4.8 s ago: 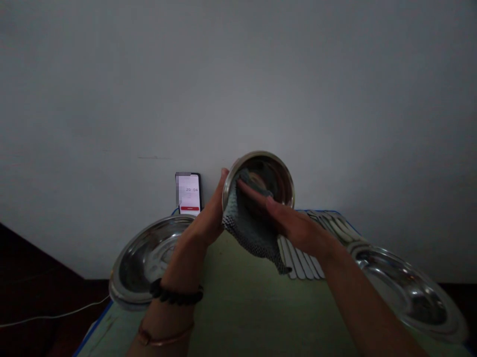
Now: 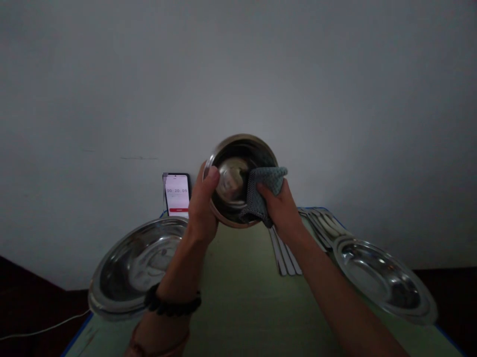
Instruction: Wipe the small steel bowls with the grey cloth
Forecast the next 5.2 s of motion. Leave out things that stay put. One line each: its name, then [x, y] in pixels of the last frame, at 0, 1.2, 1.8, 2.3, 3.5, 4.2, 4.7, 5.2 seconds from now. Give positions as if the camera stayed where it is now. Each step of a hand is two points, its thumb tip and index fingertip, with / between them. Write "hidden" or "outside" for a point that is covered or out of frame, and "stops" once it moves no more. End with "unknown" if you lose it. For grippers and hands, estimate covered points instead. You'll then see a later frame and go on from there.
small steel bowl: [240, 180] [242, 167] [244, 194] [235, 199] [237, 192] [233, 227] [233, 191] [239, 224]
grey textured cloth: [263, 191] [252, 197] [275, 183] [269, 187] [271, 184] [253, 192] [266, 187] [262, 184]
left hand: [219, 169]/[228, 153] [237, 176]/[223, 143] [236, 170]/[250, 160] [221, 172]/[230, 157] [223, 161]/[236, 154] [243, 188]/[248, 183] [212, 160]/[234, 157] [245, 194]/[256, 182]
right hand: [259, 183]/[264, 179] [253, 183]/[254, 177] [265, 176]/[271, 170] [258, 185]/[266, 173] [263, 180]/[264, 173] [256, 202]/[249, 193] [260, 181]/[257, 177] [259, 194]/[260, 188]

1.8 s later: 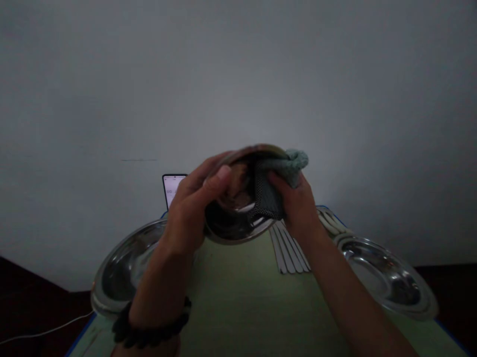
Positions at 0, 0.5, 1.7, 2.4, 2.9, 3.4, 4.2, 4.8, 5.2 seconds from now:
small steel bowl: [244, 193] [236, 199] [238, 191] [235, 226] [234, 190] [240, 224] [240, 181] [244, 233] [233, 186]
grey textured cloth: [276, 181] [269, 186] [271, 183] [254, 191] [266, 186] [262, 183] [253, 196] [262, 184] [255, 196]
left hand: [237, 169]/[251, 159] [222, 172]/[231, 157] [224, 160]/[236, 154] [244, 187]/[249, 182] [213, 159]/[234, 156] [246, 193]/[256, 181] [226, 165]/[220, 145] [253, 201]/[265, 193] [219, 166]/[231, 157]
right hand: [266, 175]/[272, 168] [259, 184]/[266, 172] [263, 179]/[264, 172] [257, 201]/[249, 192] [261, 180]/[257, 176] [259, 193]/[261, 187] [248, 191]/[246, 198] [254, 197]/[256, 189] [248, 189]/[245, 200]

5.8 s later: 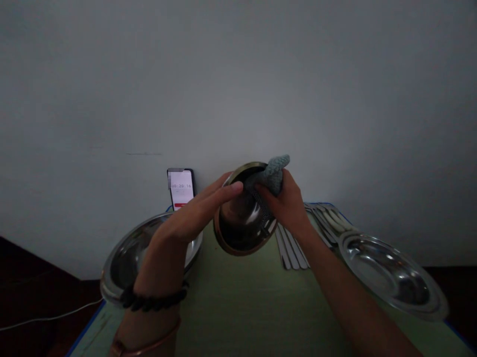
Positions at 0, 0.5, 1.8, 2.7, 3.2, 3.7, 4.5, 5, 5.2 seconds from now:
small steel bowl: [245, 209] [240, 187] [255, 192] [243, 181] [264, 188] [254, 195] [240, 204] [248, 221] [253, 216]
grey textured cloth: [271, 178] [274, 180] [239, 186] [228, 195] [257, 181] [224, 194] [296, 151] [251, 193] [263, 181]
right hand: [257, 184]/[267, 176] [273, 177]/[281, 170] [233, 200]/[222, 178] [224, 210]/[212, 193] [244, 193]/[246, 171] [220, 221]/[215, 203] [300, 153]/[279, 157] [248, 189]/[243, 184] [261, 175]/[257, 185]

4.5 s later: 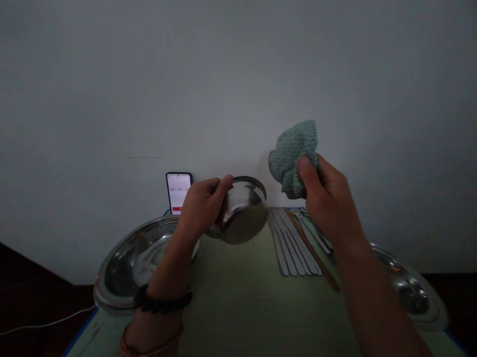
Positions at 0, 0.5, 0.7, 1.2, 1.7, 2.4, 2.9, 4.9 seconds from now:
small steel bowl: [238, 209] [246, 227] [251, 222] [250, 193] [247, 211] [247, 216] [248, 190] hidden
grey textured cloth: [294, 158] [250, 198] [261, 186] [290, 178] [274, 171] [273, 175] [289, 186] [272, 170]
left hand: [233, 175]/[231, 199] [250, 186]/[246, 211] [242, 180]/[239, 204] [215, 169]/[221, 179] [220, 164]/[225, 190] [235, 174]/[231, 201] [213, 165]/[222, 178] unknown
right hand: [298, 160]/[277, 163] [247, 195]/[242, 189] [260, 181]/[256, 190] [282, 166]/[270, 171] [273, 171]/[263, 181] [273, 172]/[267, 185] [277, 172]/[265, 178] [276, 180]/[268, 158]

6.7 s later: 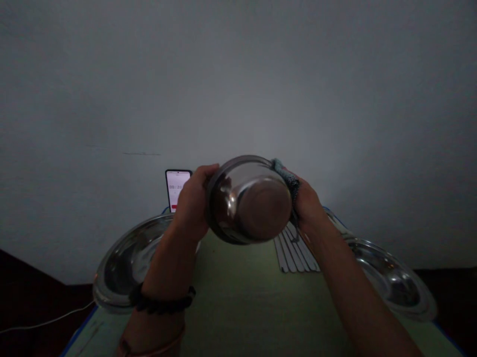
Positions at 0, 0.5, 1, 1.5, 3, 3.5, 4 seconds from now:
small steel bowl: [248, 200] [244, 189] [247, 203] [245, 211] [244, 186] [249, 209] [244, 187]
grey textured cloth: [288, 181] [285, 192] [288, 181] [278, 185] [287, 188] [283, 183] [286, 190]
left hand: [217, 166]/[221, 176] [211, 153]/[218, 171] [223, 159]/[226, 182] [231, 167]/[229, 189] [207, 162]/[211, 172] [225, 169]/[224, 181] [207, 162]/[214, 170]

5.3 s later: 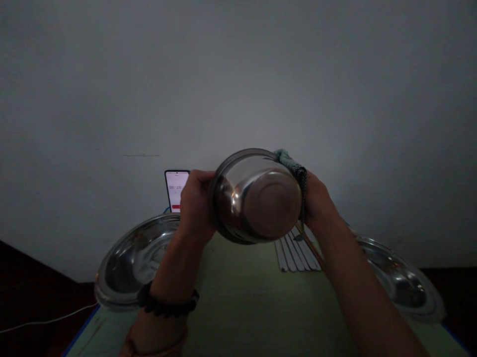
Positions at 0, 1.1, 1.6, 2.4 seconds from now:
small steel bowl: [256, 196] [258, 231] [240, 184] hidden
grey textured cloth: [294, 171] [272, 190] [285, 176] [248, 186]
left hand: [217, 176]/[214, 182] [241, 189]/[243, 200] [195, 169]/[198, 180] [243, 160]/[240, 200]
right hand: [289, 160]/[274, 163] [269, 181]/[267, 197] [286, 162]/[272, 165] [244, 197]/[246, 165]

